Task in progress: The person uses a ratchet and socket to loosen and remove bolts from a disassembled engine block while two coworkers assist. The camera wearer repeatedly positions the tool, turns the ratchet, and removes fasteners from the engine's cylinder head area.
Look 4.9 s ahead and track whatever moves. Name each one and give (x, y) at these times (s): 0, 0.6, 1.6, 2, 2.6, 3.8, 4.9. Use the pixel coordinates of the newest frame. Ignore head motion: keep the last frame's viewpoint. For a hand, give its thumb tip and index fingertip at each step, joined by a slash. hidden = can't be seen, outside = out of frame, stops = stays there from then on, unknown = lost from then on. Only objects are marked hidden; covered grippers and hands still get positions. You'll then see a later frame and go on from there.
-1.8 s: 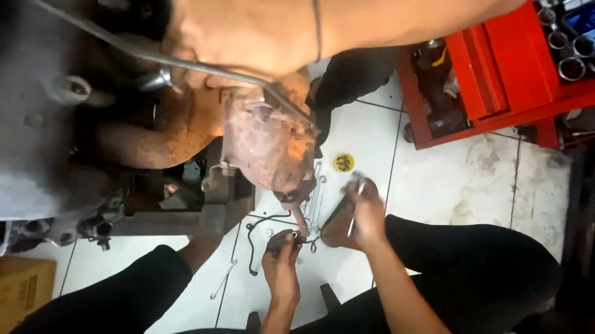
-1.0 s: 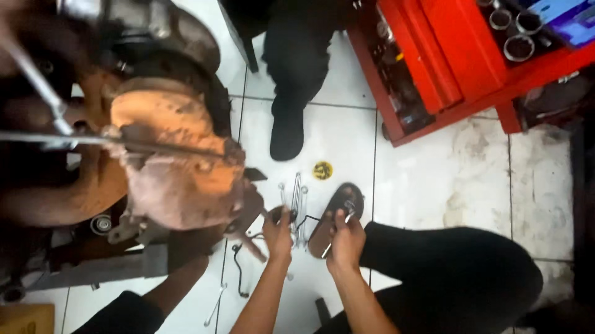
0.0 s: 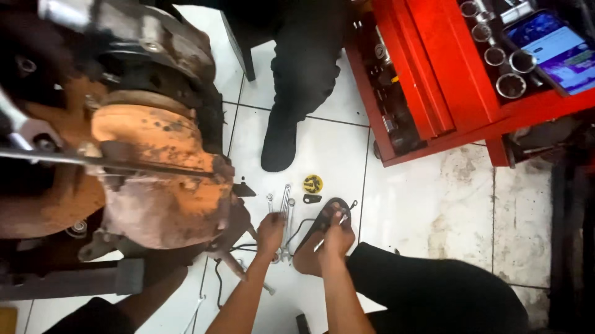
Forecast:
L-shaped chrome socket wrench: (331, 232) hidden (84, 290) (29, 303) (20, 302) outside outside
thin bent black pipe with ring end: (346, 212) (334, 200) (252, 261) stops
left hand: (280, 215)/(281, 216) (259, 252)/(262, 249) outside outside outside outside outside
right hand: (337, 210)/(334, 203) (331, 218)/(338, 207) (79, 313)/(74, 285) outside/(10, 254) outside outside outside

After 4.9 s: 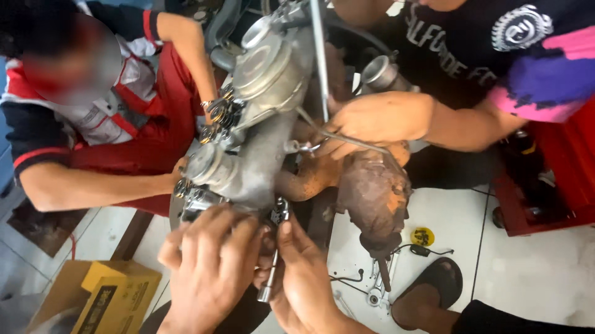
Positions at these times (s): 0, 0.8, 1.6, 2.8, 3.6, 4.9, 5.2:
L-shaped chrome socket wrench: (275, 252) (257, 263) (259, 258) hidden (253, 266) (277, 237) (265, 253)
left hand: (255, 228)/(238, 214) (247, 230)/(271, 204) (256, 237)/(285, 203) (281, 220)/(290, 213) unknown
right hand: (285, 224)/(267, 216) (274, 222)/(254, 241) (278, 221)/(255, 235) outside outside (242, 320)/(238, 314) outside

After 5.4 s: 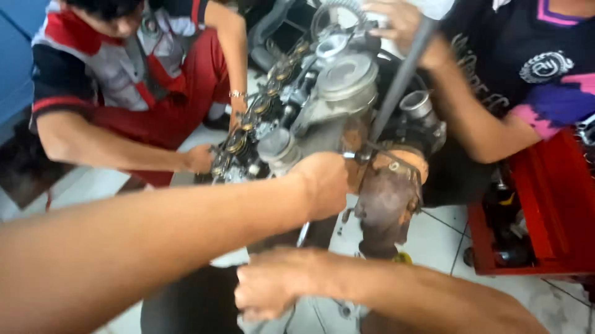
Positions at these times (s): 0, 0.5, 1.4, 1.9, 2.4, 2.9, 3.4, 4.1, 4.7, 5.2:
L-shaped chrome socket wrench: (304, 234) (322, 228) (311, 218) (297, 247) (283, 232) (275, 238) (303, 219) (313, 219) (289, 242) (272, 242)
left hand: (324, 201)/(319, 199) (317, 203)/(310, 199) (300, 215)/(314, 185) (299, 218)/(314, 187) (269, 201)/(295, 191) (267, 208)/(288, 194) (253, 200)/(265, 201) (286, 219)/(296, 204) (276, 221)/(280, 209) (270, 218)/(260, 207)
right hand: (251, 319)/(266, 304) (277, 296)/(289, 286) (312, 223)/(311, 210) (295, 238)/(281, 245) (295, 213)/(263, 235) (291, 216)/(265, 231) (311, 237)/(307, 234) (322, 232)/(312, 232) (291, 232)/(269, 241) (278, 232)/(256, 244)

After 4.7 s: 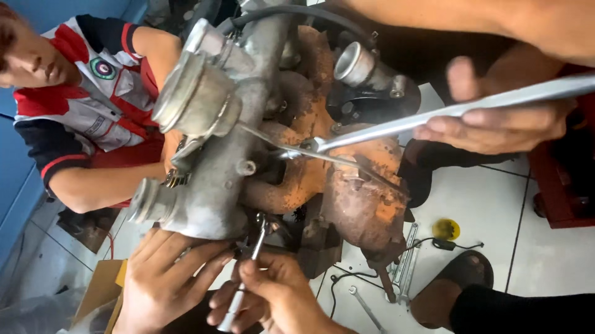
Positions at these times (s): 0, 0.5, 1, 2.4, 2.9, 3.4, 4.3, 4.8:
L-shaped chrome socket wrench: (248, 271) (230, 275) (281, 228) (314, 256) (329, 222) (314, 231) (296, 230) (292, 225)
left hand: (223, 257)/(219, 245) (192, 269)/(192, 251) (211, 267)/(205, 245) (278, 251)/(290, 236) (291, 223)/(302, 219) (293, 228)/(315, 227) (276, 230)/(284, 213) (269, 232)/(279, 218)
right hand: (245, 262)/(228, 275) (235, 263)/(213, 282) (304, 236)/(296, 228) (296, 278)/(283, 264) (347, 235)/(347, 202) (328, 269)/(307, 252) (324, 249)/(321, 218) (316, 257)/(316, 218)

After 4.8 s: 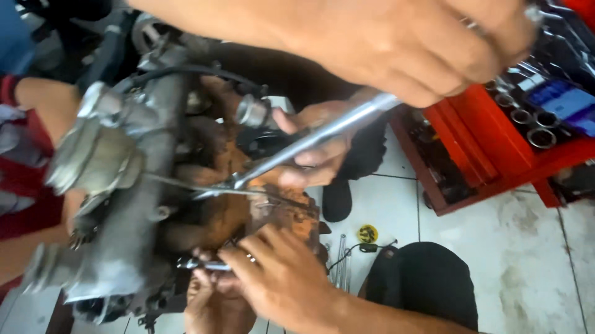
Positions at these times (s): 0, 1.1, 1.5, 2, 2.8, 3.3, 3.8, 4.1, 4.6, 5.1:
L-shaped chrome socket wrench: (212, 265) (228, 288) (217, 284) (220, 284) (194, 286) (193, 287) (216, 281) (206, 289) (209, 286) (195, 291)
left hand: (196, 277)/(205, 260) (226, 282)/(232, 264) (210, 279)/(222, 273) (200, 284)/(208, 270) (204, 282)/(214, 262) (190, 293)/(202, 267) (202, 287)/(205, 263) (204, 286)/(211, 266) (205, 286)/(215, 266) (185, 291)/(205, 270)
right hand: (228, 291)/(222, 255) (234, 329)/(211, 294) (236, 305)/(200, 297) (221, 300)/(210, 280) (205, 324)/(179, 314) (218, 302)/(198, 289) (229, 294)/(223, 274) (200, 325)/(171, 310) (214, 313)/(197, 301) (196, 308)/(187, 292)

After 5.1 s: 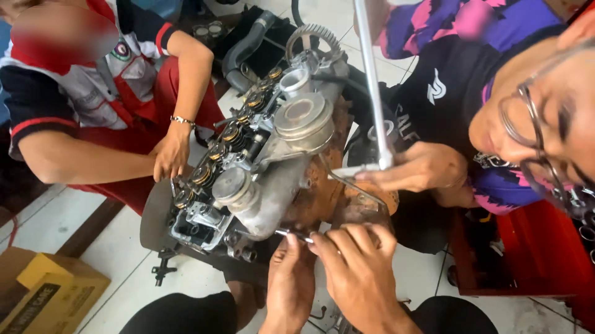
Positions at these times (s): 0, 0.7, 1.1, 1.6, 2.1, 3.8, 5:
L-shaped chrome socket wrench: (305, 238) (301, 236) (299, 238) (302, 242) (307, 236) (592, 302) (489, 286)
silver open-end spanner: hidden hidden hidden hidden (351, 315) outside hidden
left hand: (287, 236)/(303, 228) (285, 242)/(305, 228) (276, 243)/(287, 227) (265, 242)/(272, 224) (280, 235)/(298, 227) outside outside
right hand: (316, 248)/(315, 233) (340, 260)/(327, 235) (327, 258)/(325, 230) (322, 263)/(331, 230) (329, 256)/(317, 235) outside (482, 307)/(478, 279)

